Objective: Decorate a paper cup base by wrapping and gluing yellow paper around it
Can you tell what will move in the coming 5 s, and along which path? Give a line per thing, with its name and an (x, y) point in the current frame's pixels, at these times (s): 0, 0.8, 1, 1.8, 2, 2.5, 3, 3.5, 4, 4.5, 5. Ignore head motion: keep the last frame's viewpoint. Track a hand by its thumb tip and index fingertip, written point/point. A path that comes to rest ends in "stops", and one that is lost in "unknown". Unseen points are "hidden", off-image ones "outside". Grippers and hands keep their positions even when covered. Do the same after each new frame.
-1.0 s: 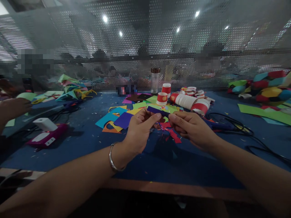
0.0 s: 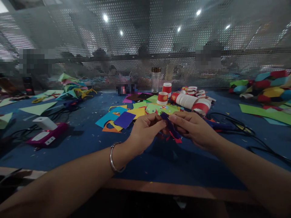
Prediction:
dark blue paper strip: (169, 124) (164, 121) (161, 123) (168, 121) (168, 120) (165, 121) (163, 117) (165, 117) (165, 117) stops
left hand: (169, 122)/(165, 128) (170, 121)/(161, 125) (166, 120)/(161, 123) (170, 127)/(169, 127) (171, 128)/(170, 128) (167, 122)/(158, 113) (161, 117)/(154, 114) (168, 123)/(163, 124) (167, 122)/(162, 125) (166, 124)/(163, 127) (167, 124)/(166, 127)
right hand: (168, 116)/(175, 127) (170, 112)/(177, 125) (171, 113)/(179, 125) (167, 116)/(172, 128) (166, 117)/(174, 129) (172, 110)/(177, 123) (167, 117)/(173, 121) (167, 117)/(172, 124) (170, 114)/(172, 127) (168, 116)/(173, 129) (170, 114)/(176, 129)

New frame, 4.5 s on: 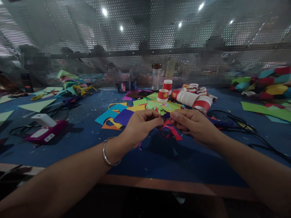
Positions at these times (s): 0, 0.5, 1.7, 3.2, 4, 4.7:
dark blue paper strip: (166, 116) (167, 116) (159, 143) hidden hidden (174, 144)
small dark scissors: (167, 111) (168, 111) (185, 123) (179, 124) stops
clear pen with black cap: hidden hidden hidden (160, 130) (210, 125) (207, 136)
left hand: (167, 121)/(164, 124) (167, 121)/(167, 125) (165, 145)/(174, 149) (163, 131)/(161, 119) (172, 164)/(178, 158) (182, 198)/(184, 154)
right hand: (169, 112)/(174, 126) (171, 111)/(176, 126) (183, 124)/(188, 126) (179, 125)/(180, 119) (181, 122)/(179, 125) (180, 135)/(181, 138)

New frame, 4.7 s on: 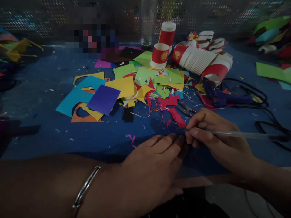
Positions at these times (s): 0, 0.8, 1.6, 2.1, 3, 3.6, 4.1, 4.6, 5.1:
clear pen with black cap: (233, 134) (228, 135) (229, 135) (231, 138) (231, 138) (231, 137) (229, 138) stops
left hand: (184, 191)/(188, 146) (184, 190)/(187, 148) (185, 188)/(186, 154) stops
right hand: (188, 125)/(189, 131) (183, 127)/(184, 133) (186, 126)/(186, 133) (187, 127)/(187, 134) (186, 127)/(186, 134) (188, 126)/(188, 135) (186, 126)/(186, 135) (180, 129)/(179, 133) (185, 128)/(186, 138)

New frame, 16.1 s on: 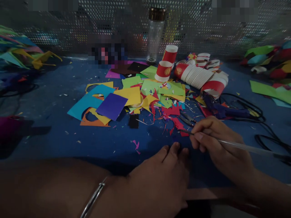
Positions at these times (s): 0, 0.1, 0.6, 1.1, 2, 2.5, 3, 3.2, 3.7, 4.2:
dark blue paper strip: (178, 140) (178, 140) (185, 149) (165, 129) (143, 128) (148, 126) (150, 129) (160, 129) (177, 120) (180, 128)
clear pen with black cap: (236, 145) (238, 145) (235, 143) (239, 140) (233, 137) (228, 140) (223, 144) (223, 140) (216, 135) (223, 138)
left hand: (189, 199)/(187, 162) (188, 199)/(187, 162) (190, 186)/(186, 164) (167, 136)/(167, 130) (146, 134)/(141, 131) (148, 128)/(150, 126) (151, 137)/(147, 134) (158, 134)/(155, 133) (180, 129)/(172, 122) (186, 140)/(176, 136)
right hand: (193, 130)/(193, 137) (194, 128)/(194, 134) (196, 131)/(196, 139) (204, 130)/(204, 137) (200, 126)/(199, 130) (195, 128)/(193, 129) (191, 131)/(188, 132) (190, 128)/(189, 130) (178, 122)/(178, 126) (184, 126)/(184, 131)

